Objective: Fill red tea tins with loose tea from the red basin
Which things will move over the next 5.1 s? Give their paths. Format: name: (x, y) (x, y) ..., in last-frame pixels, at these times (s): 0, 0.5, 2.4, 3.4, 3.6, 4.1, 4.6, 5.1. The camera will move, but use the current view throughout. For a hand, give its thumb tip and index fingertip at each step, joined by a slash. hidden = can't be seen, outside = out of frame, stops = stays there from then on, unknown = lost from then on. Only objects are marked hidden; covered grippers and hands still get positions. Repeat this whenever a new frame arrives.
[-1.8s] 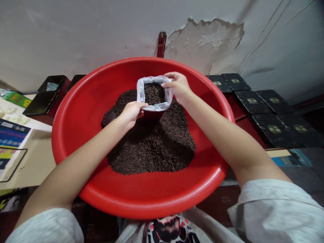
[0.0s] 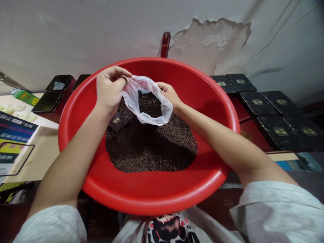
red tea tin: (151, 112) (152, 109) (152, 109) (151, 109) (149, 109) (144, 111) stops
clear plastic liner bag: (147, 101) (148, 90) (153, 89) (152, 98) (153, 101) (142, 98) (144, 99) (141, 103)
left hand: (126, 81)/(129, 77) (128, 78)/(128, 76) (149, 97)/(143, 97) (152, 102)/(150, 90) (151, 105)/(150, 96) (141, 91)/(139, 101) (139, 89)/(143, 87) (142, 100)/(142, 94)
right hand: (151, 86)/(150, 93) (157, 96)/(166, 94) (152, 92)/(151, 93) (145, 104)/(145, 89) (148, 106)/(144, 97) (148, 100)/(147, 98) (145, 97)/(147, 103) (143, 100)/(145, 102)

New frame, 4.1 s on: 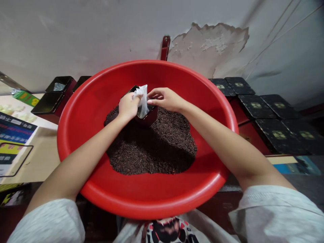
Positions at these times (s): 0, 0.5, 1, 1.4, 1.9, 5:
clear plastic liner bag: (142, 101) (143, 102) (139, 107) (140, 105) (135, 106) (150, 104)
left hand: (141, 94)/(139, 103) (139, 92)/(143, 90) (142, 102)/(142, 97) (144, 123)/(146, 98) (135, 118)/(138, 95) unknown
right hand: (147, 103)/(147, 100) (145, 99)/(146, 105) (142, 102)/(145, 104) (142, 99)/(144, 97) (134, 126)/(133, 102) (154, 93)/(152, 96)

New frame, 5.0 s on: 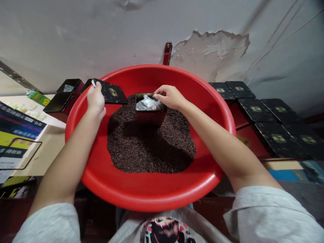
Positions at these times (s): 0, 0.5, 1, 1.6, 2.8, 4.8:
black tin lid with gold emblem: hidden (150, 91) (149, 98) (150, 101) (149, 98) (148, 105)
right hand: (155, 95)/(154, 98) (156, 82)/(158, 86) (161, 92)/(161, 90) (161, 94)/(161, 91) (146, 113)/(144, 102) (154, 87)/(150, 98)

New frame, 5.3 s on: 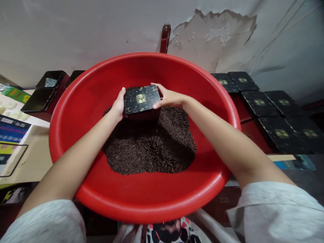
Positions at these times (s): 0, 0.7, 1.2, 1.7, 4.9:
red tea tin: (143, 110) (134, 101) (164, 8) hidden (228, 117)
black tin lid with gold emblem: (141, 99) (130, 88) outside hidden (232, 101)
left hand: (126, 86)/(137, 94) (113, 75)/(120, 83) (132, 84)/(137, 84) unknown
right hand: (150, 106)/(147, 88) (142, 114)/(148, 81) (166, 53)/(223, 4) unknown

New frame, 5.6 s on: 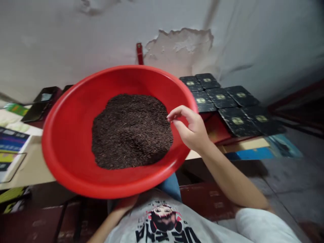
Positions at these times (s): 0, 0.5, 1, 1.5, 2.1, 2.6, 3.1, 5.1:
red tea tin: hidden (34, 120) (39, 119) (37, 124) outside (126, 109) (119, 114) (129, 112)
right hand: (177, 120)/(170, 120) (126, 135)/(126, 125) (138, 127)/(142, 123) (139, 127)/(142, 124) (130, 112)/(141, 118) (132, 92)/(131, 102) (129, 116)/(128, 105) (138, 104)/(135, 102)

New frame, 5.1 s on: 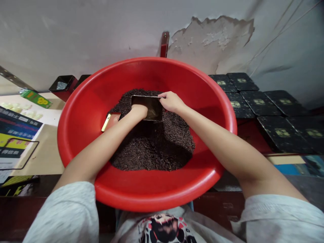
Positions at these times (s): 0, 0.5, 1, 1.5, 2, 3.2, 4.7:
red tea tin: (148, 109) (148, 111) (144, 108) (154, 116) (145, 128) (149, 129) (149, 129)
clear plastic liner bag: hidden (150, 121) (146, 126) (153, 123) (145, 127) (148, 115) (150, 113)
right hand: (160, 101)/(156, 99) (163, 103)/(157, 99) (157, 110)/(154, 102) (162, 97)/(155, 96) (149, 103)/(148, 103) (172, 99)/(167, 98) (163, 87)/(164, 94)

